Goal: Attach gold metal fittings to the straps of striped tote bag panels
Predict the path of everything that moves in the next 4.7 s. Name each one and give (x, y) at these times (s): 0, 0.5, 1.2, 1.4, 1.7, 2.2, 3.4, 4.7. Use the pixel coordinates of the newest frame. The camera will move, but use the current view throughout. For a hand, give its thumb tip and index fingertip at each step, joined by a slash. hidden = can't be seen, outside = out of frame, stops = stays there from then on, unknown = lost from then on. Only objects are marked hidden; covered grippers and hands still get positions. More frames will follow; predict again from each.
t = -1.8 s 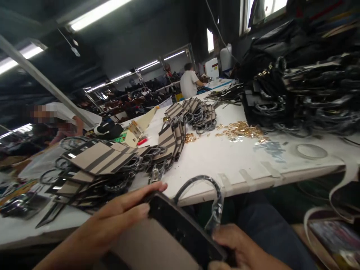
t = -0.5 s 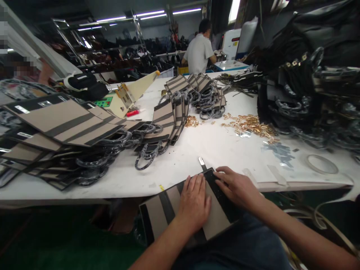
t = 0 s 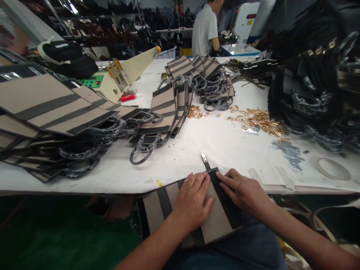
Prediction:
striped tote bag panel with handles: (188, 210) (186, 209) (187, 204) (186, 204) (183, 203) (185, 211) (183, 214) (188, 211)
hand tool with pale tip: (229, 174) (242, 180) (265, 192) (273, 186) (285, 179) (301, 170) hidden (277, 156)
narrow metal backing plate: hidden hidden hidden hidden hidden (272, 147) (211, 174) (214, 175)
left hand: (213, 198)/(211, 176) (213, 195)/(211, 175) (208, 189)/(213, 174) (208, 189)/(212, 174) (209, 191)/(211, 173) (211, 197)/(210, 175) (209, 181)/(213, 177) (210, 176)/(212, 176)
right hand: (223, 183)/(216, 172) (222, 181)/(214, 171) (223, 180)/(210, 169) (223, 177)/(216, 168) (266, 147)/(263, 142) (271, 146)/(271, 148) (215, 175)/(215, 177) (249, 142)/(250, 143)

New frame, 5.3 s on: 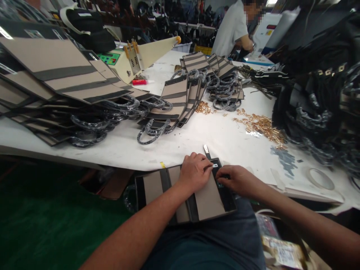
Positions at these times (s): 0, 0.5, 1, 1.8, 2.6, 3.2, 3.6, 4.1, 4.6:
hand tool with pale tip: (256, 166) (236, 175) (241, 157) (227, 155) (239, 150) (231, 153) (223, 156) (232, 153) (224, 155)
right hand: (221, 180)/(217, 183) (228, 161)/(228, 165) (249, 136)/(249, 150) (221, 149)/(226, 161) (231, 138)/(237, 153) (224, 144)/(230, 158) (219, 147)/(226, 160) (223, 147)/(228, 160) (223, 146)/(229, 159)

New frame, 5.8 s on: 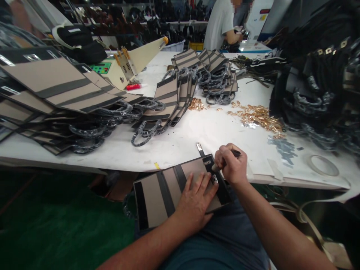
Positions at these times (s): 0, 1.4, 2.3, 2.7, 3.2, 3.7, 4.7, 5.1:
hand tool with pale tip: (225, 160) (223, 158) (223, 157) (224, 157) (224, 158) (224, 158) (226, 164) (219, 169)
left hand: (216, 213)/(218, 184) (219, 213)/(217, 182) (223, 212)/(217, 183) (222, 211)/(218, 183) (221, 212)/(218, 183) (213, 213)/(218, 183) (211, 211)/(217, 179) (208, 211)/(215, 179)
right hand: (221, 146)/(226, 159) (215, 143)/(221, 155) (215, 142)/(220, 155) (215, 142)/(219, 155) (214, 142)/(219, 155) (216, 142)/(221, 155) (238, 145)/(240, 156) (207, 161)/(215, 174)

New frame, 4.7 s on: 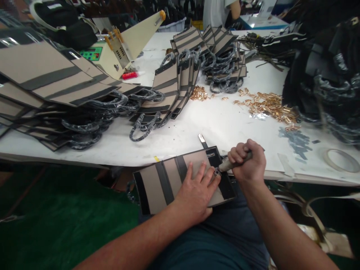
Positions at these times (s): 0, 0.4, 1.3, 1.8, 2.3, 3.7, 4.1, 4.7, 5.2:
striped tote bag panel with handles: (181, 181) (181, 183) (178, 184) (180, 184) (167, 192) (218, 202) (203, 194) (155, 191) (162, 203)
hand tool with pale tip: (233, 161) (226, 168) (218, 176) (225, 169) (281, 217) hidden hidden hidden hidden
left hand: (215, 208)/(221, 176) (211, 208)/(220, 176) (212, 209)/(218, 176) (212, 210)/(219, 179) (190, 212)/(199, 182) (181, 171)/(175, 144) (141, 161)/(165, 148) (71, 168)/(100, 146) unknown
right hand: (248, 140)/(249, 153) (212, 159)/(220, 173) (205, 169)/(212, 181) (215, 160)/(222, 173) (270, 201)/(266, 211) (286, 145)/(249, 137) (246, 143)/(229, 137) (223, 176)/(228, 162) (175, 235)/(159, 200)

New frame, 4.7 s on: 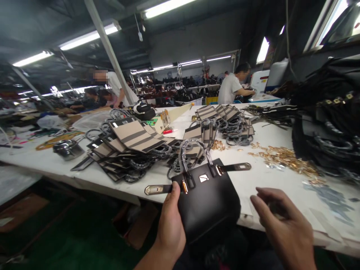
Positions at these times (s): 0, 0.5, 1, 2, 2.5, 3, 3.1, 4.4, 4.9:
striped tote bag panel with handles: (207, 201) (217, 197) (236, 206) (244, 200) (234, 199) (262, 209) (268, 209) (284, 268) (266, 233)
hand tool with pale tip: hidden hidden hidden hidden hidden hidden hidden (271, 211) (240, 187)
narrow metal backing plate: hidden hidden hidden hidden hidden hidden hidden (227, 254) (225, 236)
left hand: (175, 180)/(178, 173) (190, 190)/(199, 175) (185, 184)/(199, 173) (198, 194)/(204, 183) (196, 193)/(203, 175) (252, 223)/(207, 172) (247, 219)/(205, 172) (234, 233)/(232, 234) (228, 214)/(229, 218)
right hand: (246, 199)/(249, 192) (219, 246)/(211, 203) (221, 236)/(218, 213) (225, 208)/(216, 198) (229, 231)/(223, 206) (292, 240)/(265, 215) (301, 233)/(275, 211) (260, 220)/(254, 219) (236, 195)/(233, 193)

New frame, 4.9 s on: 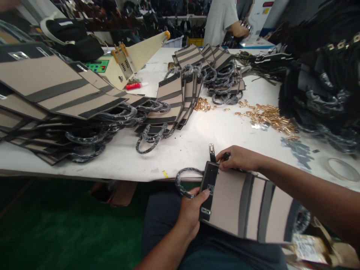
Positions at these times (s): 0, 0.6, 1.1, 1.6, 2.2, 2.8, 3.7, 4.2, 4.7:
striped tote bag panel with handles: (250, 204) (248, 198) (258, 193) (256, 201) (255, 196) (264, 201) (256, 185) stops
hand tool with pale tip: (225, 157) (244, 174) (226, 177) (208, 177) (217, 182) (245, 176) (239, 169) (236, 172) (235, 177)
narrow metal backing plate: (206, 211) (211, 203) (210, 203) (210, 208) (210, 205) (211, 205) hidden hidden hidden
square metal backing plate: (210, 189) (212, 181) (211, 181) hidden hidden (213, 183) (210, 178) stops
left hand: (211, 190)/(211, 190) (212, 181)/(209, 185) (212, 181)/(208, 185) (210, 185)/(208, 188) (209, 184)/(208, 187) (207, 187)/(204, 187) (204, 171)/(209, 158) stops
right hand: (221, 167)/(216, 163) (262, 158)/(259, 173) (217, 170)/(219, 182) (195, 170)/(205, 185) (222, 173)/(226, 190) (220, 167)/(215, 163) (218, 162)/(217, 166) (216, 168)/(215, 167) (215, 173)/(213, 166)

